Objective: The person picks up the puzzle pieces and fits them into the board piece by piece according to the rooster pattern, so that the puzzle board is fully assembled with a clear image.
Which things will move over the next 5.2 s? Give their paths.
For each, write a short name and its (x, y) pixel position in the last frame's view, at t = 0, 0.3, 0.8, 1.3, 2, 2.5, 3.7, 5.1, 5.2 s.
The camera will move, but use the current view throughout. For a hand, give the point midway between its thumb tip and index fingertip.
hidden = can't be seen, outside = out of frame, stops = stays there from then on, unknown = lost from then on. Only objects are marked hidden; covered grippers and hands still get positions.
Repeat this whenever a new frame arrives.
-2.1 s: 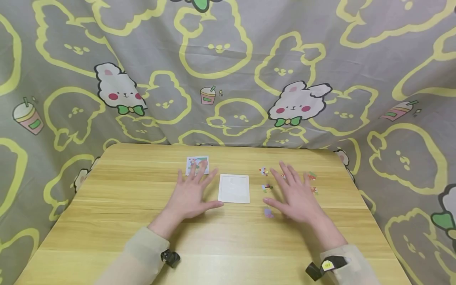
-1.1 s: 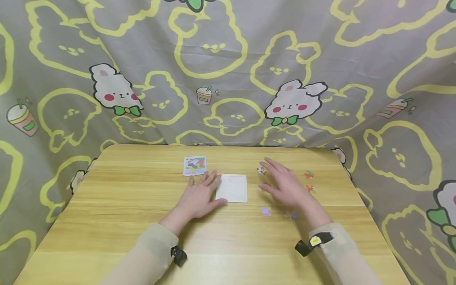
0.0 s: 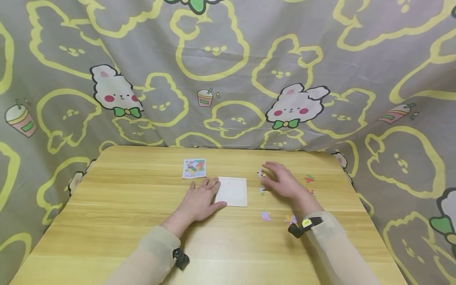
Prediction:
white puzzle piece with red spots: (261, 173) (261, 173) (261, 173) (261, 172) (260, 174) (260, 174) (253, 171) (231, 176) (230, 176)
right hand: (263, 173) (262, 173) (260, 173) (262, 174) (263, 173) (262, 175) (255, 173) (233, 177) (232, 178)

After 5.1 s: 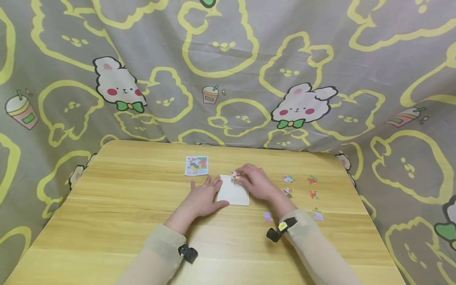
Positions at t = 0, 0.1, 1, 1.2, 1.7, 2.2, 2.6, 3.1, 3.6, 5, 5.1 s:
white puzzle piece with red spots: (234, 175) (233, 175) (226, 180) stops
right hand: (236, 176) (236, 177) (229, 180) (227, 181) (227, 181) (225, 181) (226, 180) (237, 181) (259, 186) (291, 180) (291, 179)

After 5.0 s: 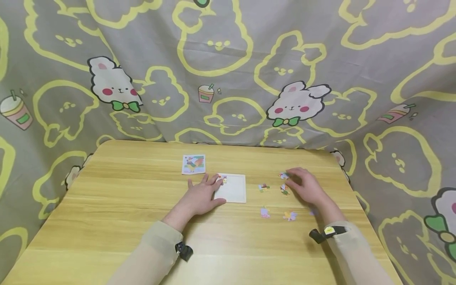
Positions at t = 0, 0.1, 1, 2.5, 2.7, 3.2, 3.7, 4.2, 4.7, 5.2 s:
right hand: (287, 178) (286, 177) (285, 178) (284, 178) (283, 179) (282, 181) (282, 181) (280, 182) (280, 180) (276, 176)

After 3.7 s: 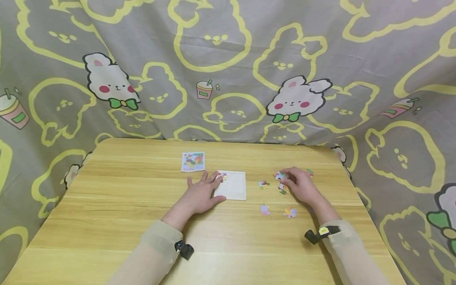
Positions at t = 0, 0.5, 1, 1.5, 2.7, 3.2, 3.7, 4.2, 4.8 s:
light blue puzzle piece: (279, 176) (278, 176) (278, 175) (275, 173) (245, 173) (237, 175) (233, 174) (230, 175) (230, 176)
right hand: (282, 178) (281, 179) (280, 177) (277, 173) (247, 175) (239, 175) (234, 175) (232, 176) (231, 177)

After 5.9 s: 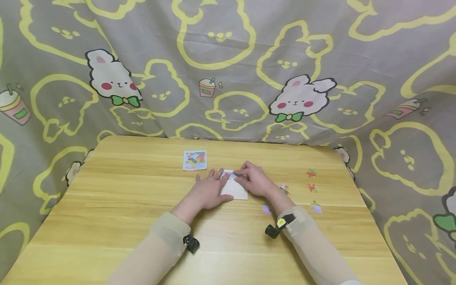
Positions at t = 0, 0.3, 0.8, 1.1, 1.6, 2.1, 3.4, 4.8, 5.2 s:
right hand: (234, 176) (234, 176) (234, 176) (234, 176) (237, 177) (251, 179) (295, 180) (314, 172) (313, 173)

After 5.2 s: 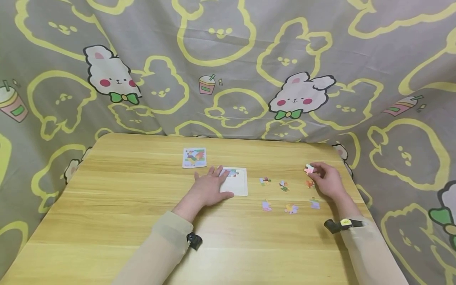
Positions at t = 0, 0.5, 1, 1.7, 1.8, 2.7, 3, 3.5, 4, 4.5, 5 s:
orange and green puzzle piece: (309, 169) (308, 169) (302, 166) (292, 164) (290, 164) (270, 169) (262, 171) (251, 174) (243, 173) stops
right hand: (312, 170) (311, 169) (304, 167) (293, 164) (291, 164) (270, 169) (262, 171) (251, 173) (245, 173) (242, 172) (241, 174)

